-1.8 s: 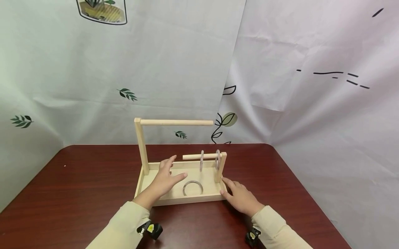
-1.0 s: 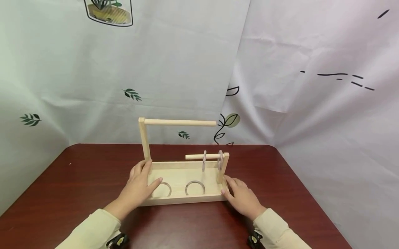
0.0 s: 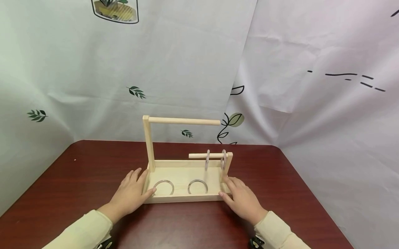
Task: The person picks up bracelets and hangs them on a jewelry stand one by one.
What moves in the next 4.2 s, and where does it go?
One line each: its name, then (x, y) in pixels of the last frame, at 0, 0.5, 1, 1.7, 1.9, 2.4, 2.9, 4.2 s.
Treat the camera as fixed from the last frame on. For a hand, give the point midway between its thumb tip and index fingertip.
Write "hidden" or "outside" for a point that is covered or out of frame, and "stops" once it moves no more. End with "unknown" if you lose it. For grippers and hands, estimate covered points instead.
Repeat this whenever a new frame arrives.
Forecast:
right hand: (219, 187) (214, 188) (205, 186) (197, 184) (195, 184) (192, 186) stops

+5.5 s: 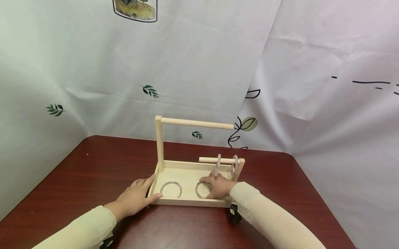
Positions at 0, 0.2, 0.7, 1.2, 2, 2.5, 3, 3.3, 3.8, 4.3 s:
translucent pale purple bangle: (205, 190) (206, 189) (202, 187) (198, 188) (194, 183) (194, 184) (193, 184) (194, 182) (202, 167) (217, 149)
right hand: (200, 193) (200, 192) (196, 190) (192, 190) (187, 186) (187, 186) (186, 186) (186, 183) (194, 168) (211, 148)

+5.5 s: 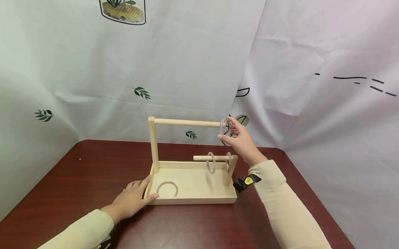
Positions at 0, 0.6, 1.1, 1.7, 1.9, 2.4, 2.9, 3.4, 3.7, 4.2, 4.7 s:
translucent pale purple bangle: (225, 128) (222, 125) (218, 126) (216, 127) (214, 128) (207, 128) (199, 128) (190, 128) (185, 127) (178, 127) (173, 127)
right hand: (221, 126) (218, 123) (215, 123) (212, 124) (209, 126) (204, 126) (196, 126) (186, 126) (180, 126) (173, 125) (167, 125)

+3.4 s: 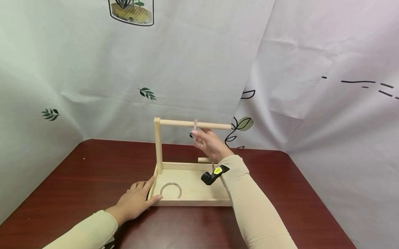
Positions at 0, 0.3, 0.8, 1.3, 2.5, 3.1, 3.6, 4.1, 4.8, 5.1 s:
translucent pale purple bangle: (195, 129) (190, 129) (184, 128) (178, 128) (171, 129) stops
right hand: (191, 127) (185, 127) (178, 127) (172, 126) (166, 126) (166, 126) (166, 126) (166, 127) (167, 133) (169, 139)

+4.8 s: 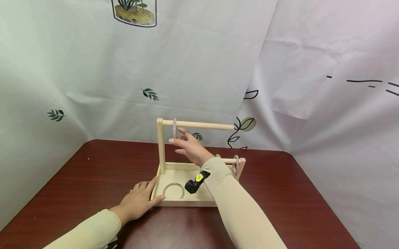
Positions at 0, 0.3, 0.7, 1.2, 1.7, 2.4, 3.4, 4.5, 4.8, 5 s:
right hand: (170, 134) (172, 139) (171, 145) (170, 157) (169, 166) (170, 177) (169, 189) (168, 189) stops

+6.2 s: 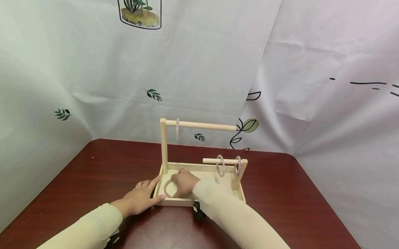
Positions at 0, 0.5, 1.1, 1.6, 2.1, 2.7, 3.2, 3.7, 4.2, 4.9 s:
translucent pale purple bangle: (174, 188) (176, 180) (175, 177) (176, 176) (176, 174) (184, 164) (198, 153) (216, 144) (229, 138) (237, 132)
right hand: (169, 193) (171, 183) (169, 180) (169, 178) (169, 176) (177, 166) (192, 152) (210, 144) (225, 137) (234, 131)

